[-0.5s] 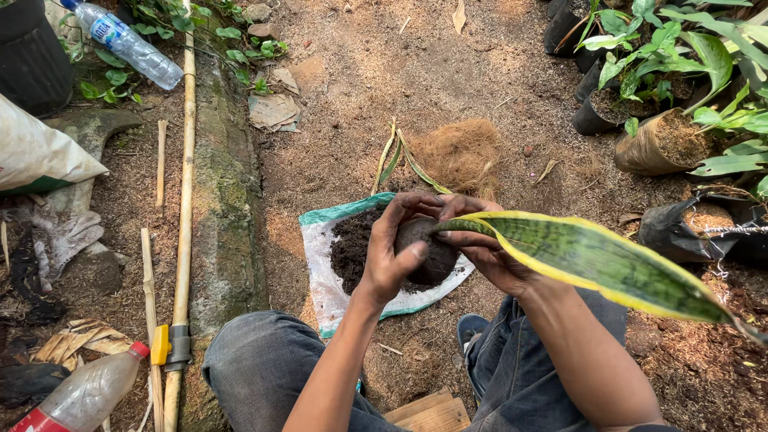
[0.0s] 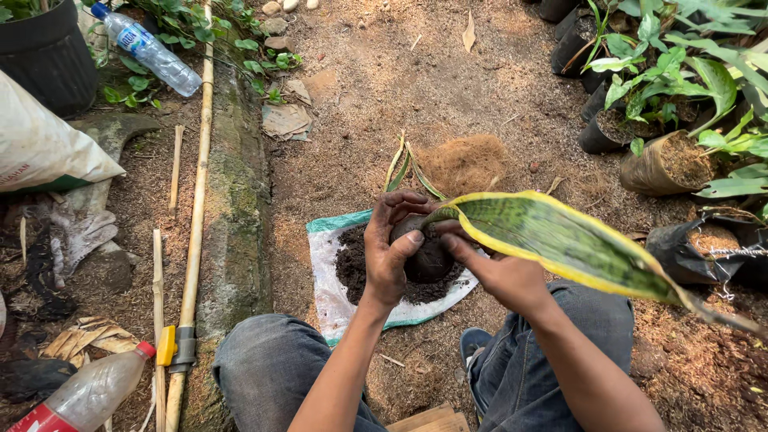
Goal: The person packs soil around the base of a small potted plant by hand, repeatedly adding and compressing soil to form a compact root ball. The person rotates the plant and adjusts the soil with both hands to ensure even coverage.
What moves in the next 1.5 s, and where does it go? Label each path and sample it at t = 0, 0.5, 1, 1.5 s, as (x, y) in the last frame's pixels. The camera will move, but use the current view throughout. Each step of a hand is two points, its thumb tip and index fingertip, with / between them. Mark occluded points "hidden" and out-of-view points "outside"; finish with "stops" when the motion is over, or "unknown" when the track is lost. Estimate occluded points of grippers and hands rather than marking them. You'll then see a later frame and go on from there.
snake plant with soil root ball: (426, 244) (411, 235) (414, 232) (414, 247)
left hand: (417, 238)/(415, 199) (401, 234)/(403, 200) (403, 240)/(398, 199) (405, 238)/(392, 201)
right hand: (446, 242)/(438, 226) (424, 258)/(419, 234) (424, 263)/(420, 237) (437, 252)/(429, 228)

